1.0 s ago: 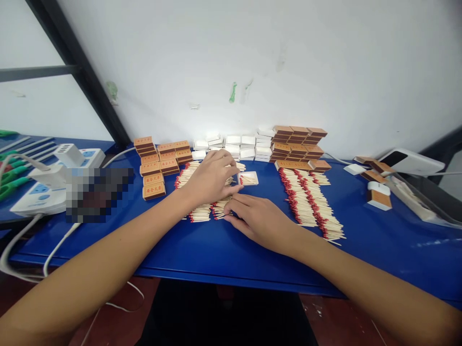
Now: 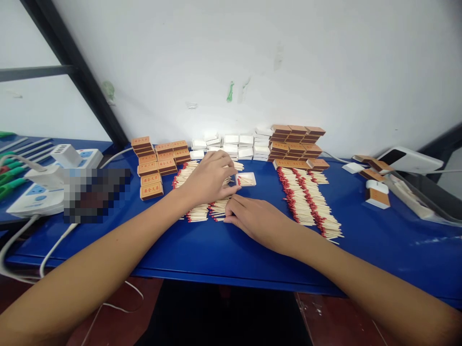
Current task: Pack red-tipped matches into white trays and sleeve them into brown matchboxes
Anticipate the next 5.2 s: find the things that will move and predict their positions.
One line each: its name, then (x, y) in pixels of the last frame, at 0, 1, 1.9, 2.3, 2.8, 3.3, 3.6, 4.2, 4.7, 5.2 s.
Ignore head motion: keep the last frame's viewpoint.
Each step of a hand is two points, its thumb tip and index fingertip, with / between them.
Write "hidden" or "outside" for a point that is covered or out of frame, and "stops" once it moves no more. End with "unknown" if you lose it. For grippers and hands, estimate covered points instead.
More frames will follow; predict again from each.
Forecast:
small bunch of red-tipped matches: hidden hidden (234, 196) (248, 179) hidden hidden hidden hidden hidden hidden
small bunch of red-tipped matches: hidden hidden hidden hidden hidden hidden hidden (224, 218) (233, 203) (246, 182)
right hand: (226, 218)/(232, 221) (231, 210)/(230, 211) (242, 193)/(243, 196) (254, 177)/(255, 177) (226, 215)/(227, 217) (229, 214)/(232, 216) (232, 215)/(232, 218) (231, 216)/(234, 218) (240, 201)/(241, 206) (252, 182)/(251, 184)

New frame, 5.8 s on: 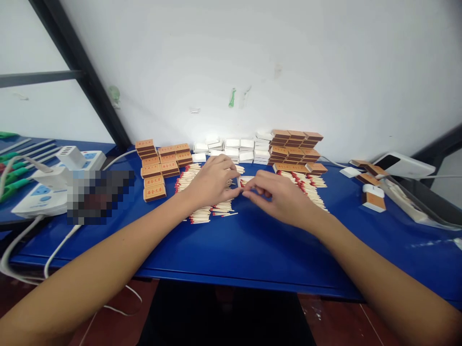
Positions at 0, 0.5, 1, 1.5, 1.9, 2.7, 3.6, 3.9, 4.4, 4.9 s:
small bunch of red-tipped matches: (229, 214) (222, 222) (222, 221) (251, 183) hidden hidden hidden hidden hidden hidden
small bunch of red-tipped matches: hidden hidden hidden hidden hidden (220, 214) (248, 179) hidden hidden hidden
small bunch of red-tipped matches: hidden hidden hidden hidden hidden hidden hidden hidden (222, 212) (235, 196)
right hand: (247, 193)/(245, 195) (230, 219)/(233, 221) (229, 218)/(231, 221) (258, 181)/(259, 182) (224, 219)/(225, 218) (225, 216)/(225, 218) (257, 179)/(257, 181) (253, 182)/(252, 184) (230, 210)/(233, 213) (244, 197)/(246, 200)

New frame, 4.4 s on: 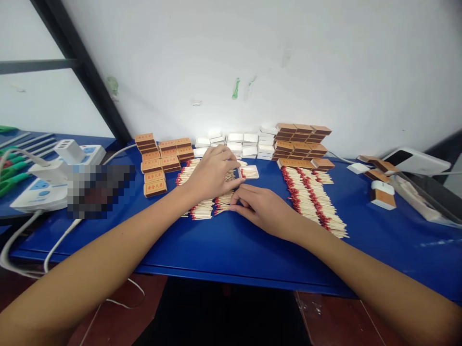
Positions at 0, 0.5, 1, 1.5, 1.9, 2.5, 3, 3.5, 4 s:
white matchbox tray: (249, 172) (247, 173) (250, 177) (255, 182) stops
small bunch of red-tipped matches: (224, 209) (238, 192) (250, 174) hidden hidden hidden hidden hidden hidden
left hand: (244, 179)/(240, 172) (241, 180)/(239, 173) (246, 183)/(243, 175) (249, 188)/(249, 179) stops
right hand: (232, 207)/(235, 209) (247, 193)/(249, 196) (264, 174)/(266, 177) (260, 181)/(262, 180) (261, 181)/(262, 182) (260, 181)/(263, 183) (264, 183)/(264, 187) (260, 184)/(259, 186) (260, 182)/(259, 183)

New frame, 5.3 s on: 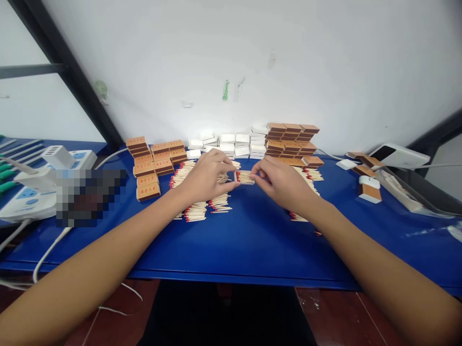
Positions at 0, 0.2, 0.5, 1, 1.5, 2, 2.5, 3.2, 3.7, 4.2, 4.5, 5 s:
small bunch of red-tipped matches: hidden hidden (218, 211) (223, 209) (224, 208) (243, 174) hidden hidden hidden hidden hidden hidden
small bunch of red-tipped matches: hidden hidden hidden hidden hidden hidden hidden (220, 209) (243, 175) hidden hidden hidden
right hand: (254, 175)/(255, 179) (253, 176)/(251, 179) (229, 211)/(231, 212) (234, 209)/(236, 212) (236, 205)/(237, 209) (251, 177)/(251, 180) (230, 208)/(229, 209) (230, 207)/(230, 210) (254, 176)/(253, 177) (252, 178)/(252, 179) (252, 178)/(255, 181) (252, 177)/(250, 179)

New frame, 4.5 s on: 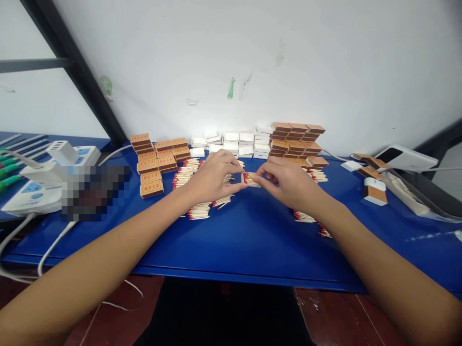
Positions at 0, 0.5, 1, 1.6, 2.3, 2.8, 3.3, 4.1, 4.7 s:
white matchbox tray: (252, 180) (253, 180) (245, 169) (245, 170) (244, 171) (253, 180) (247, 173) stops
small bunch of red-tipped matches: hidden hidden hidden (224, 211) (234, 202) (252, 177) hidden hidden hidden
left hand: (248, 187)/(247, 177) (248, 187)/(248, 178) (242, 175)/(238, 169) (243, 176)/(238, 172) (241, 178)/(238, 171) (248, 187)/(247, 178) (243, 180)/(242, 173) stops
right hand: (256, 177)/(259, 180) (256, 176)/(254, 178) (232, 206)/(228, 207) (233, 209)/(235, 211) (242, 199)/(245, 204) (256, 177)/(258, 179) (240, 197)/(239, 200) (239, 205)/(242, 210) (230, 209)/(234, 214)

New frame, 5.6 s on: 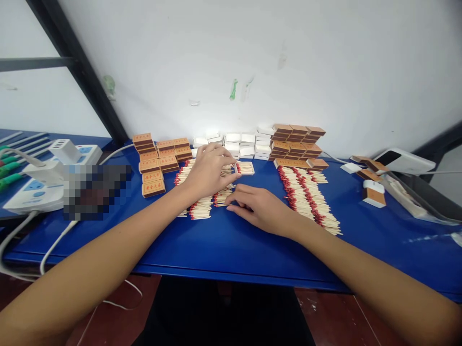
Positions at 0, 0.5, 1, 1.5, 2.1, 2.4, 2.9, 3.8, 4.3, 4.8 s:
white matchbox tray: (245, 168) (245, 170) (246, 175) (251, 179) (250, 177) (250, 177) (248, 163) (249, 163) (248, 161) (251, 165)
brown matchbox sleeve: (318, 163) (318, 163) (318, 163) (318, 163) (318, 163) (315, 160) (281, 151) (279, 155) (275, 152) (270, 156)
small bunch of red-tipped matches: hidden (222, 207) (247, 173) hidden hidden hidden hidden hidden hidden hidden
left hand: (240, 174)/(238, 167) (241, 176)/(238, 169) (242, 182)/(240, 173) (247, 186)/(247, 174) (245, 184)/(244, 175) (245, 183)/(244, 176) (243, 171)/(242, 161) (243, 172)/(243, 161) (243, 169)/(242, 159) (246, 173)/(257, 164)
right hand: (231, 206)/(228, 208) (230, 206)/(231, 209) (257, 176)/(258, 179) (259, 176)/(259, 178) (327, 144)/(335, 155) (311, 161)/(323, 170) (279, 147)/(284, 163) (276, 149)/(275, 165) (273, 149)/(271, 156) (268, 152)/(265, 160)

